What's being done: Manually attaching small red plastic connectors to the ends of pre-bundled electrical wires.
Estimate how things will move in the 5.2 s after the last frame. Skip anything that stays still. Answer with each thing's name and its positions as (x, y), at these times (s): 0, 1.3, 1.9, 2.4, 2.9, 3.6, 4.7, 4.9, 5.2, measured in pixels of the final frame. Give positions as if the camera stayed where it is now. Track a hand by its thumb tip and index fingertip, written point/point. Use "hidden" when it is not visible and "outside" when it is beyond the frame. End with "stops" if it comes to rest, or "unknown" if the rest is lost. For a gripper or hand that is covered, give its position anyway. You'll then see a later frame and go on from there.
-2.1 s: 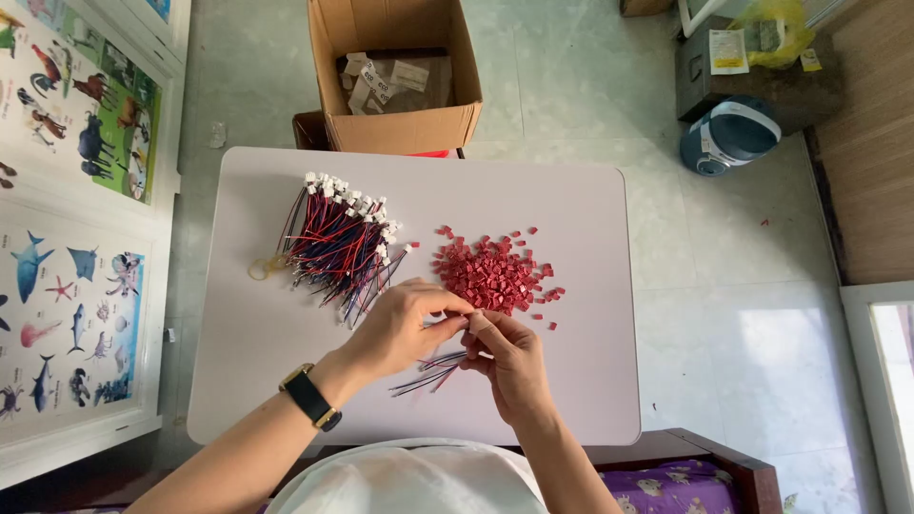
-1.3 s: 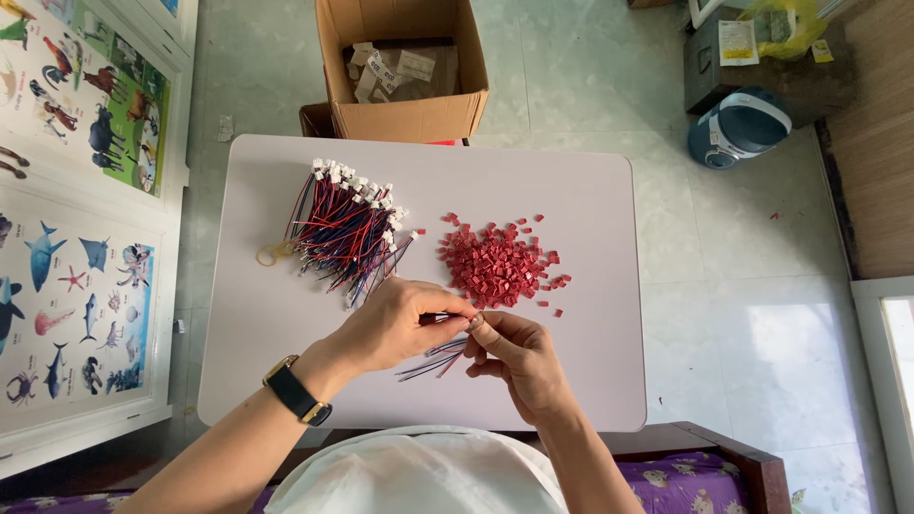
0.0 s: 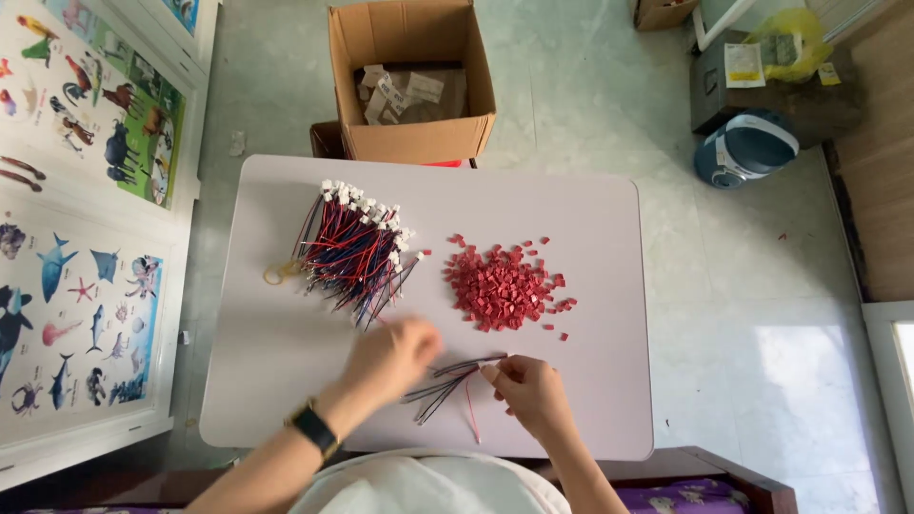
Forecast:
wire set with white plug: hidden (440, 320) (447, 315) (450, 330) (452, 364) hidden hidden hidden hidden
wire set with white plug: hidden hidden hidden hidden hidden (463, 332) (499, 368) (475, 361) (463, 346)
small red connector: (427, 253) (462, 260) (476, 312) (478, 325) hidden hidden hidden hidden hidden
small red connector: hidden hidden hidden hidden hidden hidden (471, 309) (479, 319) (490, 341)
left hand: (429, 347)/(429, 353) (457, 274)/(460, 268) (468, 318)/(476, 314) (475, 340)/(473, 339) (438, 332)/(430, 337) (457, 377)/(454, 370) (470, 312)/(466, 314) (479, 328)/(479, 328) (489, 345)/(486, 346)
right hand: (487, 369)/(493, 388) (480, 315)/(476, 312) (481, 320)/(475, 319) (477, 328)/(471, 331) (488, 365)/(480, 373) (479, 351)/(470, 368) (537, 374)/(528, 369) (506, 354)/(493, 356) (496, 345)/(483, 348)

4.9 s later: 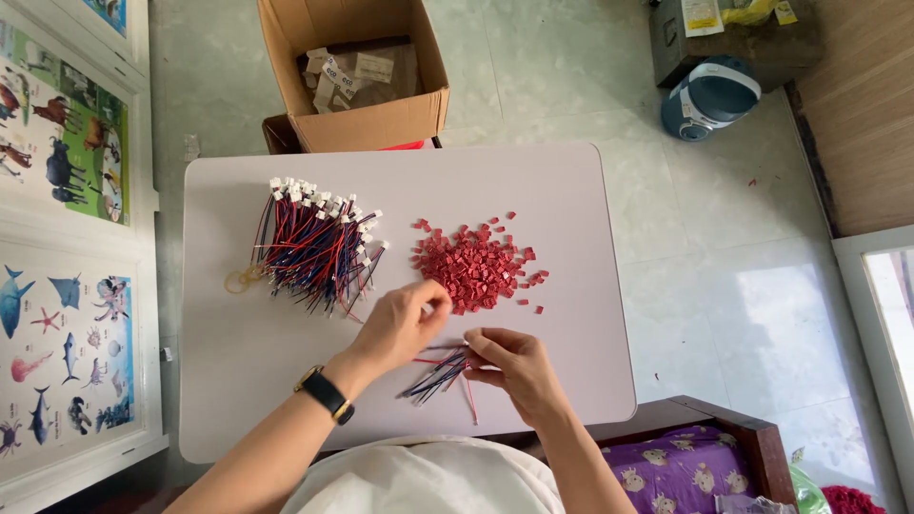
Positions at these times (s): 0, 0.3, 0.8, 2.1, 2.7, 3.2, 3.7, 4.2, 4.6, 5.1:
wire set with white plug: (446, 347) (427, 334) (428, 336) (429, 349) (464, 371) hidden hidden hidden hidden hidden
wire set with white plug: hidden hidden hidden hidden (356, 285) (389, 336) (409, 321) (403, 307) (393, 297) (402, 282)
small red connector: (444, 304) (450, 326) (453, 325) (451, 343) hidden hidden hidden hidden hidden hidden
small red connector: hidden hidden hidden hidden hidden (410, 227) (424, 227) (429, 283) (425, 268) (439, 269)
left hand: (445, 313)/(445, 313) (449, 330)/(446, 332) (440, 339)/(449, 323) (444, 359)/(444, 352) (359, 285)/(355, 286) (411, 333)/(418, 304) (415, 224)/(413, 226) (430, 288)/(433, 287) (429, 278)/(428, 272) (430, 278)/(439, 273)
right hand: (475, 336)/(464, 339) (463, 328)/(452, 333) (464, 329)/(450, 331) (461, 346)/(453, 354) (497, 366)/(507, 388) (423, 326)/(416, 328) (453, 306)/(445, 307) (451, 286)/(441, 293) (452, 265)/(450, 266) (455, 267)/(449, 275)

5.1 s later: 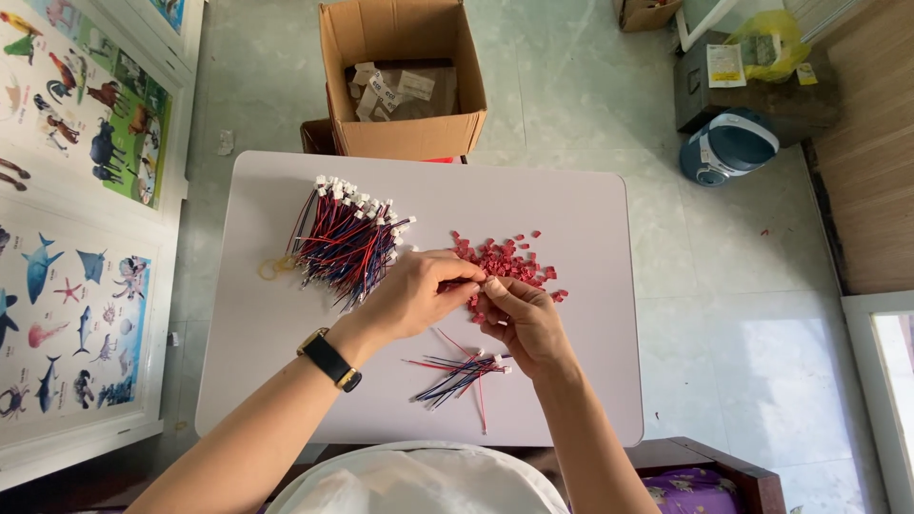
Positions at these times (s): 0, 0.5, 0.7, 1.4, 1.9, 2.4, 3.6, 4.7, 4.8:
wire set with white plug: (454, 287) (448, 289) (447, 286) (459, 319) (470, 338) (470, 338) (470, 338) hidden hidden
wire set with white plug: hidden hidden hidden hidden (380, 261) (441, 306) (444, 287) (453, 319) (457, 332)
small red connector: hidden hidden hidden hidden hidden (460, 236) (469, 286) hidden hidden
left hand: (473, 287)/(481, 284) (475, 287)/(481, 282) (469, 284)/(476, 277) (485, 315)/(486, 308) (382, 253)/(378, 251) (452, 233)/(461, 229) (463, 294)/(470, 287) (476, 318)/(483, 316) (445, 297)/(453, 292)
right hand: (490, 280)/(482, 288) (494, 276)/(486, 291) (493, 276)/(487, 292) (496, 313)/(489, 329) (524, 322)/(524, 322) (480, 289)/(478, 289) (478, 288)/(468, 290) (485, 313)/(477, 323) (493, 332)/(485, 338)

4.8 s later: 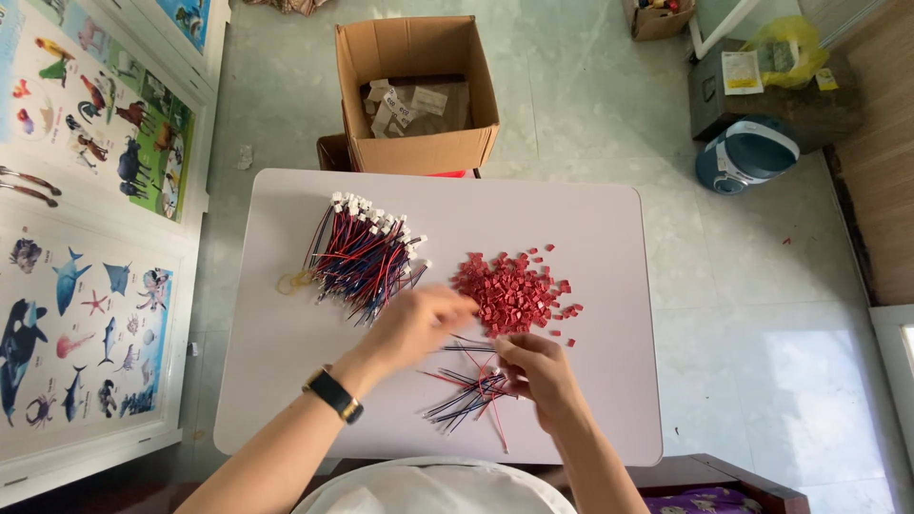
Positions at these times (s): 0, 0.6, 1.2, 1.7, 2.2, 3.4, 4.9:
wire set with white plug: hidden (448, 303) (456, 293) (457, 289) (457, 306) (485, 352) hidden
small red connector: hidden hidden (476, 248) (485, 285) (479, 301) hidden hidden
left hand: (457, 306)/(465, 302) (446, 304)/(449, 306) (472, 239)/(471, 246) (481, 287)/(484, 291) (472, 300)/(479, 303) (428, 274)/(422, 273) (441, 296)/(453, 291)
right hand: (506, 341)/(498, 347) (464, 302)/(463, 299) (502, 293)/(498, 286) (484, 292)/(479, 290) (488, 300)/(475, 309) (521, 353)/(526, 373) (474, 309)/(479, 301)

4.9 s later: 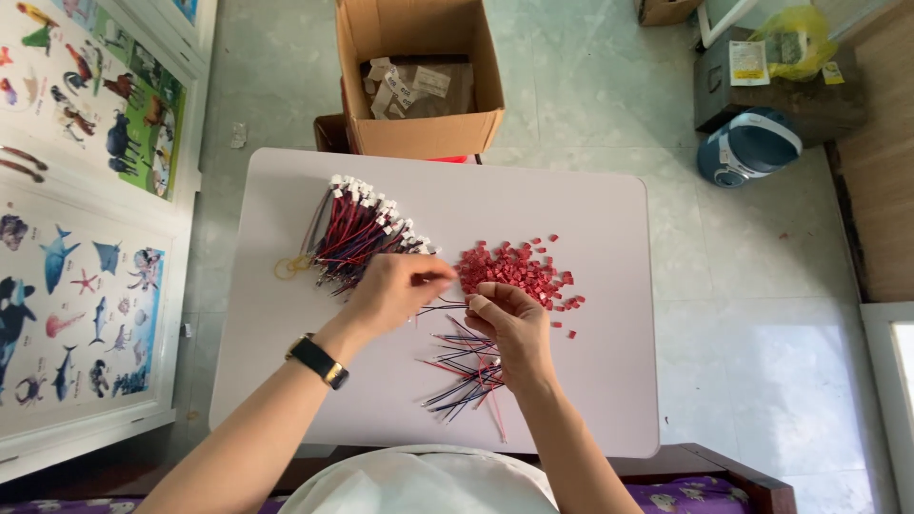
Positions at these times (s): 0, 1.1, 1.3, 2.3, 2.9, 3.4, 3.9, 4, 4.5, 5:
wire set with white plug: (441, 306) (447, 303) (448, 303) (483, 346) hidden hidden hidden hidden hidden hidden
wire set with white plug: hidden hidden hidden (413, 287) (437, 307) (459, 291) (463, 281) (463, 283) (466, 299) (465, 334)
small red connector: (456, 273) (468, 299) (473, 299) hidden hidden hidden hidden hidden hidden hidden
small red connector: hidden hidden hidden hidden hidden (494, 238) (494, 273) (492, 278) (493, 298) hidden
left hand: (442, 284)/(454, 279) (461, 304)/(468, 299) (467, 304)/(476, 299) (404, 277)/(401, 279) (448, 278)/(442, 284) (488, 230)/(483, 243) (488, 279)/(500, 277) (484, 287)/(490, 281) (491, 304)/(496, 303) (489, 328)/(486, 331)
right hand: (474, 298)/(480, 290) (480, 301)/(469, 308) (479, 297)/(469, 304) (520, 352)/(532, 379) (462, 289)/(461, 285) (503, 281)/(493, 287) (500, 281)/(489, 283) (496, 285)/(487, 284) (500, 297)/(490, 301) (499, 336)/(494, 343)

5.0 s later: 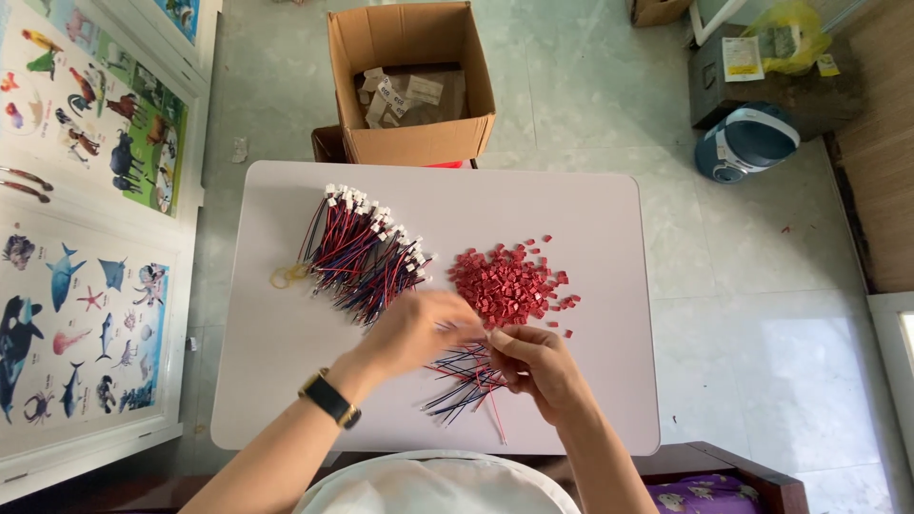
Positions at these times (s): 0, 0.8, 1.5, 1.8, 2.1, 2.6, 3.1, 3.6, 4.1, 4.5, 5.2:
wire set with white plug: hidden (438, 315) (457, 284) (464, 292) (466, 291) (463, 302) (465, 316) (478, 342) hidden hidden hidden
wire set with white plug: hidden hidden hidden hidden hidden hidden hidden (414, 297) (425, 311) (472, 307) (514, 281)
small red connector: hidden hidden (485, 275) (484, 281) (489, 294) (489, 297) hidden hidden hidden hidden hidden
small red connector: hidden hidden hidden hidden hidden hidden hidden hidden hidden (541, 229) (542, 277)
left hand: (482, 327)/(481, 329) (444, 280)/(442, 283) (478, 280)/(478, 279) (478, 283)/(480, 283) (480, 302)/(484, 298) (480, 306)/(489, 303) (485, 315)/(495, 315) (428, 301)/(421, 293) (398, 318)/(401, 303) (539, 229)/(533, 228) (532, 281)/(538, 283)
right hand: (494, 335)/(490, 342) (467, 310)/(467, 312) (489, 281)/(482, 284) (505, 286)/(482, 277) (510, 294)/(500, 284) (499, 298)/(486, 303) (496, 306)/(485, 315) (525, 352)/(535, 359) (463, 308)/(466, 306) (503, 303)/(499, 311) (543, 285)/(531, 291)

